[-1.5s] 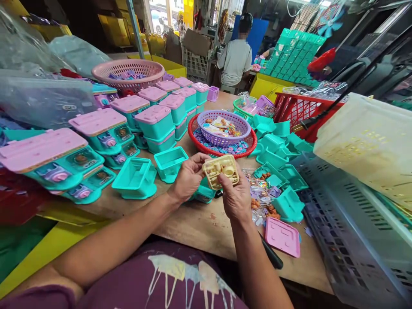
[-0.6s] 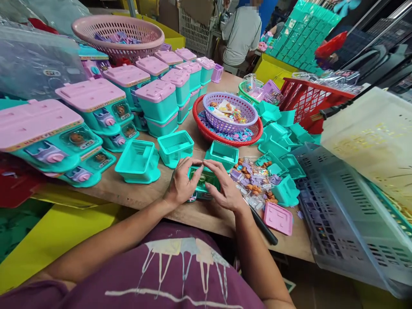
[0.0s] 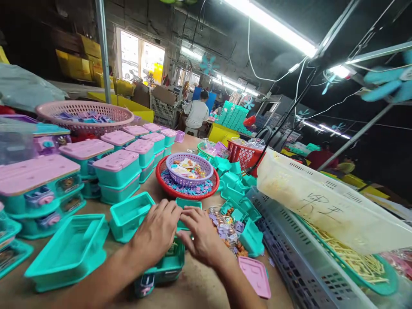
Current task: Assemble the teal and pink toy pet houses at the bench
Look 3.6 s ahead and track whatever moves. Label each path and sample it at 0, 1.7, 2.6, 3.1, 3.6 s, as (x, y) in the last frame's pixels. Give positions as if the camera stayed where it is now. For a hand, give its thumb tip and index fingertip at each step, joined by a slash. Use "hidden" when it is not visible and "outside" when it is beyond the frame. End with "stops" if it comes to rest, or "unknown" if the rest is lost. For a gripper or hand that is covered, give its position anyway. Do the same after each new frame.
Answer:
left hand: (173, 223)/(181, 217) (227, 228)/(231, 223) (227, 200)/(226, 200) outside unknown
right hand: (177, 237)/(174, 221) (236, 225)/(233, 224) (227, 205)/(224, 203) outside outside

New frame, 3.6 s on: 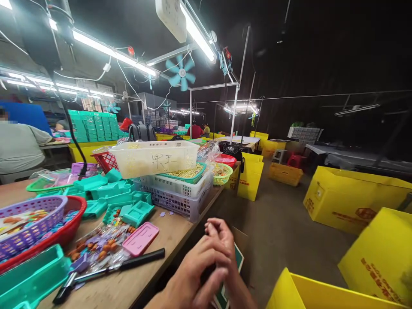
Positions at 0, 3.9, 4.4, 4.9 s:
round red mesh basket: hidden (165, 249) (154, 254) (145, 259)
clear and pink toy compartment: hidden (148, 256) (148, 256) (127, 270)
right hand: (215, 216)/(213, 214) (191, 274)/(187, 265) unknown

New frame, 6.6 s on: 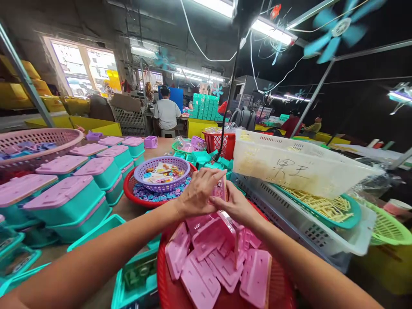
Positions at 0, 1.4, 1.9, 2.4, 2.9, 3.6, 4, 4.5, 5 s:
clear and pink toy compartment: (219, 189) (180, 152) (182, 148) (183, 146) (180, 144) (183, 144) stops
left hand: (219, 201)/(226, 171) (184, 159)/(172, 147) (181, 177)/(179, 172) (180, 177)/(179, 172) (179, 177)/(180, 172) (180, 178)/(180, 172) (179, 174)/(177, 170) (191, 205)/(193, 197) (203, 221)/(200, 219)

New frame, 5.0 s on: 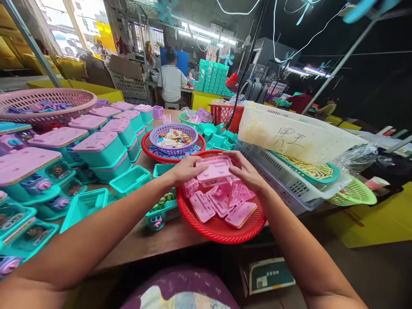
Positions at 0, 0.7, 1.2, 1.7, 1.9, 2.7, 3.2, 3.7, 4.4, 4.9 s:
bunch of pink and clear toy compartments: hidden hidden hidden hidden hidden (205, 184) (203, 186) (203, 184) (201, 172) (194, 166)
small stack of pink lids: hidden hidden hidden hidden hidden (218, 205) (219, 211) (221, 214) (221, 190) (277, 166)
left hand: (212, 167)/(209, 170) (196, 189)/(198, 181) (205, 175)/(207, 168) (219, 173)/(225, 166) (231, 172)/(236, 161) (210, 190)/(225, 174) (219, 173)/(213, 174) (216, 179)/(210, 174) (218, 159)/(220, 166) (204, 151)/(207, 157)
right hand: (225, 170)/(221, 156) (225, 172)/(222, 153) (237, 231)/(228, 216) (229, 202)/(232, 174) (226, 195)/(227, 180) (224, 202)/(225, 183) (225, 213)/(219, 176) (225, 210)/(222, 185) (221, 186)/(220, 175) (282, 169)/(291, 163)

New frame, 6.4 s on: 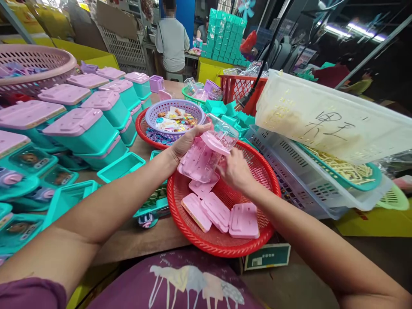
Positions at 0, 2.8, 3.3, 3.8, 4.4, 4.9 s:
bunch of pink and clear toy compartments: hidden (209, 178) (218, 162) (219, 159) (214, 158) (198, 153)
bunch of pink lids with yellow labels: (219, 215) (205, 220) (200, 217) (200, 222) (214, 232) (307, 179)
right hand: (215, 165)/(220, 157) (222, 212)/(205, 199) (200, 207)/(193, 184) (190, 227)/(183, 190) (211, 245)/(192, 226) (304, 162)/(295, 159)

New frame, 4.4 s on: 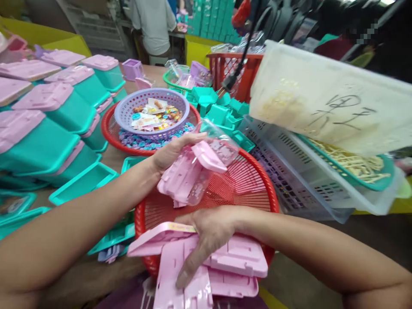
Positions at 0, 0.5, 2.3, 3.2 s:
bunch of pink and clear toy compartments: (196, 166) (178, 159) (173, 165) (197, 176)
bunch of pink lids with yellow labels: (200, 262) (315, 191) (261, 171) (261, 171)
left hand: (205, 136)/(219, 140) (181, 134)/(192, 134) (178, 139)/(192, 135) (209, 145)/(219, 142)
right hand: (189, 303)/(171, 259) (311, 168)/(298, 161) (192, 209)/(192, 207) (267, 154)/(259, 145)

